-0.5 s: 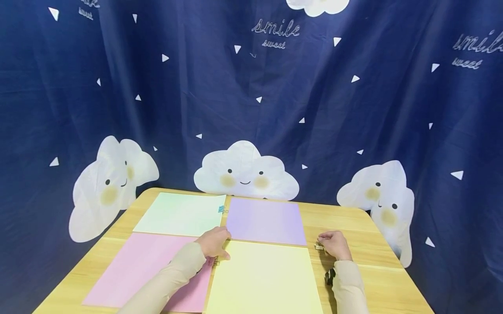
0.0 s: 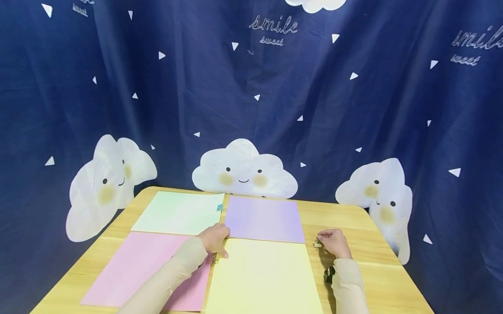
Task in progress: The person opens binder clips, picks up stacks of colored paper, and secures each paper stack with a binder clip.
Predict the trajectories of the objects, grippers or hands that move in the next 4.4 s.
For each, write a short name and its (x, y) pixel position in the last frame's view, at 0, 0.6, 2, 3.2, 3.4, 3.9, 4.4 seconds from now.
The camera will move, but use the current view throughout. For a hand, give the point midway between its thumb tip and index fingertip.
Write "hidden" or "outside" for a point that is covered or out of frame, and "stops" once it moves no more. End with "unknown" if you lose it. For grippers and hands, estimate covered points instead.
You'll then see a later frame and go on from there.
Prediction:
right hand: (318, 237) (324, 239) (328, 240) (329, 236) stops

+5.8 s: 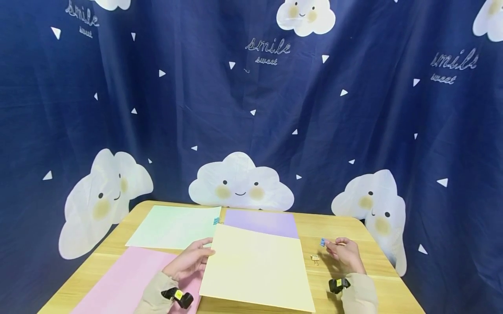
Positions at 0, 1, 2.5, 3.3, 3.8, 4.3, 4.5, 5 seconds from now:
yellow paper stack: (257, 265) (250, 255) (246, 247) stops
blue binder clip: (323, 242) (317, 238) (304, 237) (299, 240) (297, 242) stops
left hand: (214, 248) (206, 239) (201, 234) stops
right hand: (330, 244) (326, 241) (316, 240) (311, 241) (308, 242) (306, 243) stops

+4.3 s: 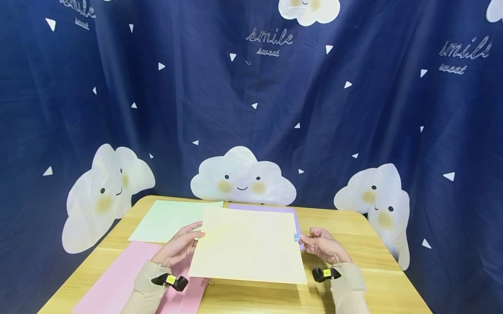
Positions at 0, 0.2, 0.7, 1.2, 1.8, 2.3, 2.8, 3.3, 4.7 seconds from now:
right hand: (308, 239) (308, 239) (306, 239) (302, 236) (293, 230) (289, 234) (290, 232) (291, 232) (297, 234)

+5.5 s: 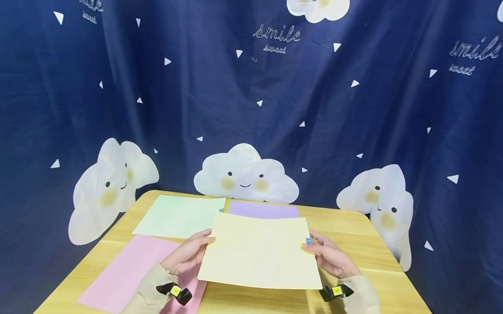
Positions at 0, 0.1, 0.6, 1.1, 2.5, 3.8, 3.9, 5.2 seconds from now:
yellow paper stack: (260, 251) (261, 253) (265, 262) (268, 276) (265, 283) stops
blue binder clip: (310, 242) (310, 243) (314, 251) (316, 262) (313, 272) (314, 279) stops
left hand: (215, 235) (215, 237) (218, 245) (222, 260) (214, 263) (209, 258) (208, 258) (205, 240)
right hand: (302, 240) (303, 241) (309, 249) (312, 261) (306, 271) (316, 271) (316, 271) (336, 251)

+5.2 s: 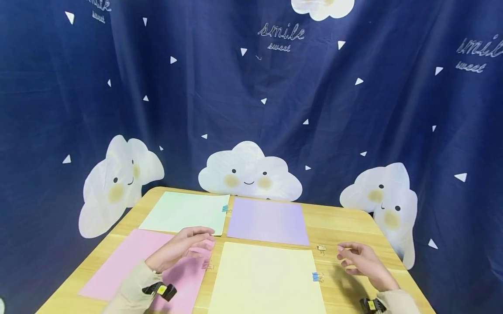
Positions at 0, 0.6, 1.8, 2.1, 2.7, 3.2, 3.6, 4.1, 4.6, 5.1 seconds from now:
yellow binder clip: (321, 249) (321, 249) (322, 247) (326, 239) (332, 235) stops
left hand: (209, 235) (223, 221) (240, 230) (244, 232) (245, 228) (240, 228) (241, 232) (241, 233) (243, 233) (241, 225)
right hand: (338, 249) (325, 245) (326, 248) (330, 244) (334, 240) stops

